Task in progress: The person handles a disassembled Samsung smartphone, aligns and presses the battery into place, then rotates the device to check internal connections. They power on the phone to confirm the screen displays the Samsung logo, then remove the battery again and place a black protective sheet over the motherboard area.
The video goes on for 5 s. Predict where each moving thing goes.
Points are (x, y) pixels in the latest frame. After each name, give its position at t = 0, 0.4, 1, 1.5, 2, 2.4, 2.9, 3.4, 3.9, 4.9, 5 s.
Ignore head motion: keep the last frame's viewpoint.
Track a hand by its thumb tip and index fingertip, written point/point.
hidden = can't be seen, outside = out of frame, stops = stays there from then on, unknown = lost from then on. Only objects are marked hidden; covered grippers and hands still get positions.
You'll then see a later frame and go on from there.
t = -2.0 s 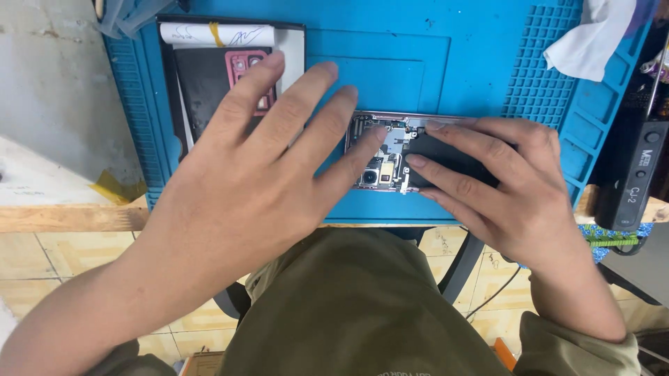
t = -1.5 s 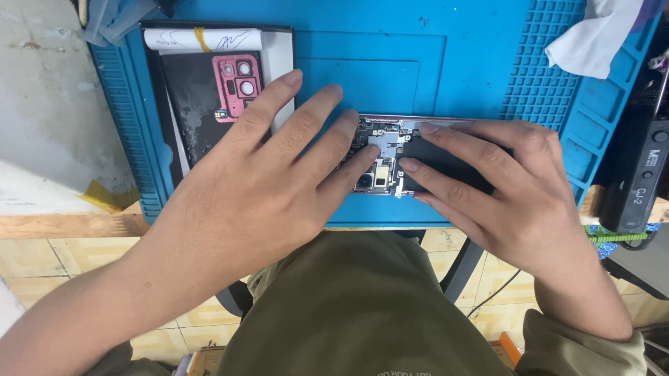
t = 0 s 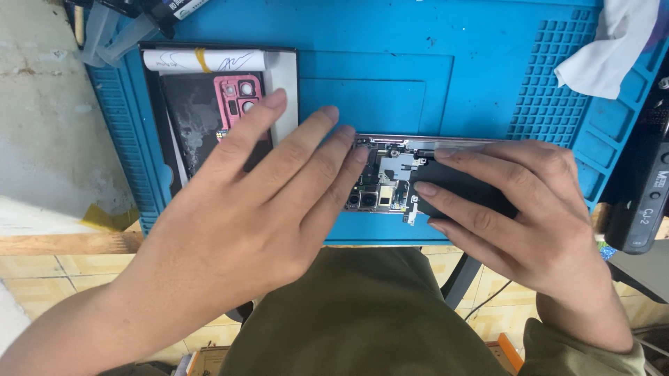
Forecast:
disassembled Samsung smartphone: (443, 175) (443, 175) (443, 175) (443, 175) (443, 175) (443, 175) (443, 175) (438, 184) (461, 184) (412, 275) (414, 278)
left hand: (336, 180)/(357, 147) (343, 181)/(357, 148) (356, 185)/(375, 158) (356, 180)/(372, 156) (353, 183)/(371, 156) (349, 184)/(369, 157) (355, 175)/(359, 162) (301, 206)/(368, 197) (395, 320)/(377, 278) (423, 300)/(422, 279) (424, 304)/(421, 284)
right hand: (433, 219)/(422, 186) (428, 208)/(416, 180) (424, 202)/(413, 179) (419, 201)/(410, 182) (423, 233)/(409, 183) (435, 224)/(423, 178) (429, 225)/(417, 181) (428, 225)/(436, 149) (429, 246)/(479, 121) (451, 286)/(463, 261) (449, 284)/(464, 265)

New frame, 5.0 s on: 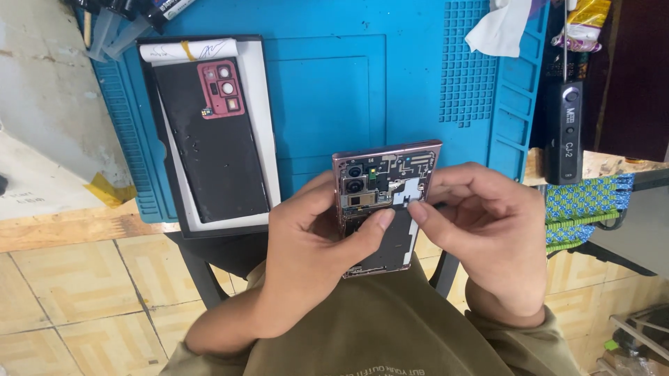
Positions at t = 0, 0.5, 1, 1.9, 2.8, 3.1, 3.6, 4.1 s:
disassembled Samsung smartphone: (384, 209) (384, 211) (385, 213) (382, 200) (406, 195) (408, 200) (407, 200) (409, 205)
left hand: (388, 213)/(384, 198) (387, 219)/(380, 202) (396, 217)/(387, 202) (398, 203)/(390, 185) (371, 217)/(367, 196) (370, 221)/(365, 200) (371, 220)/(367, 199) (372, 226)/(369, 209)
right hand: (411, 207)/(420, 187) (406, 211)/(420, 193) (405, 220)/(422, 206) (408, 196)/(420, 180) (382, 207)/(414, 159) (381, 212)/(415, 166) (383, 212)/(414, 165) (382, 221)/(417, 172)

